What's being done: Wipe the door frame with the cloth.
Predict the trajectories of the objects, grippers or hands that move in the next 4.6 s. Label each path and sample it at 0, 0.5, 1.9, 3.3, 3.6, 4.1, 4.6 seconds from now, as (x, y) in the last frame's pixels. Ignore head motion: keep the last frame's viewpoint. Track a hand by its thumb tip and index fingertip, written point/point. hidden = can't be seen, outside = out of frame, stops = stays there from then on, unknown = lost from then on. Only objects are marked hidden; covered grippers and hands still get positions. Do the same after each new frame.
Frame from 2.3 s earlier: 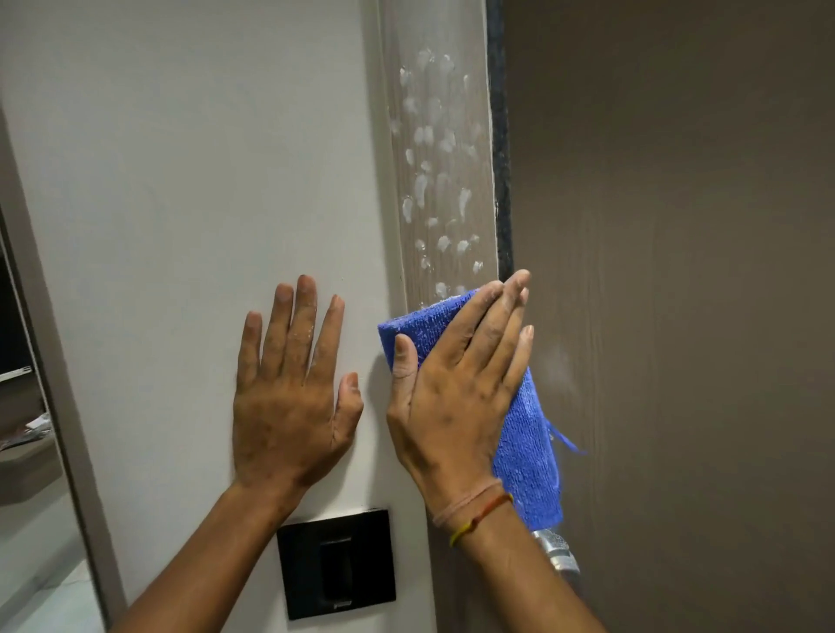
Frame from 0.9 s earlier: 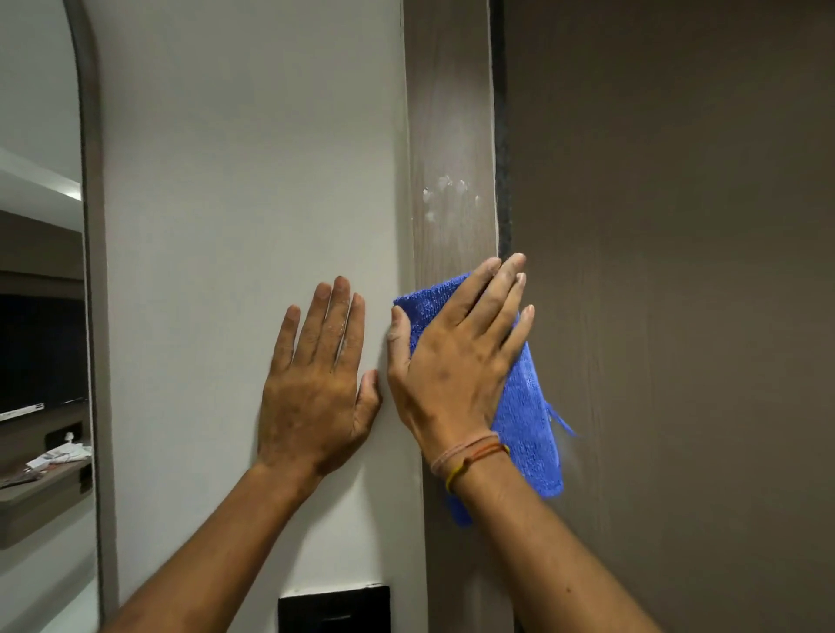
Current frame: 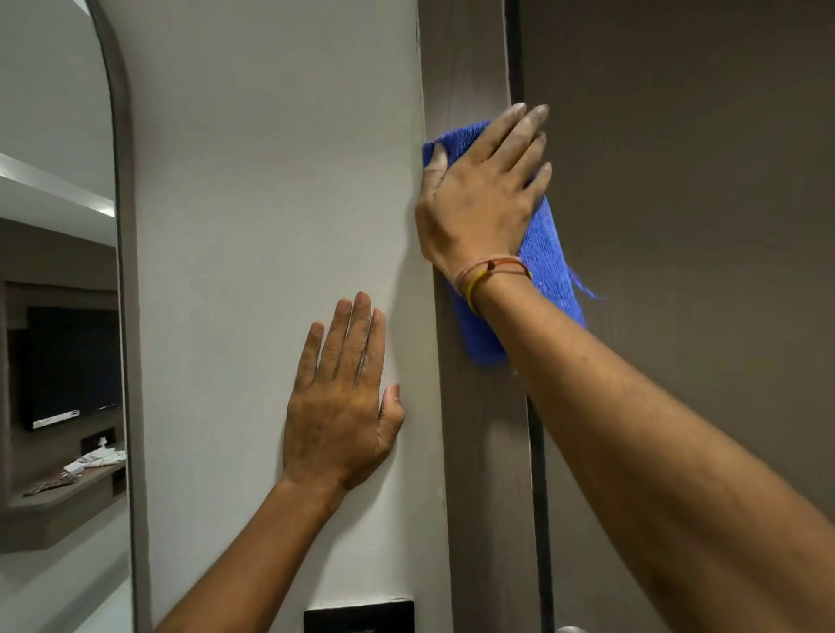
blue microfiber cloth: (509, 241) (525, 387) (508, 260) (508, 296) (545, 455) (628, 558) outside
left hand: (385, 385)/(370, 311) (388, 381)/(370, 307) (395, 305)/(372, 240) (390, 306)/(370, 245) (378, 340)/(368, 283) outside/(614, 503) outside
right hand: (446, 152)/(528, 117) (457, 298)/(530, 246) (424, 186)/(502, 136) (423, 226)/(493, 170) (468, 392)/(510, 334) (642, 445)/(632, 484) outside

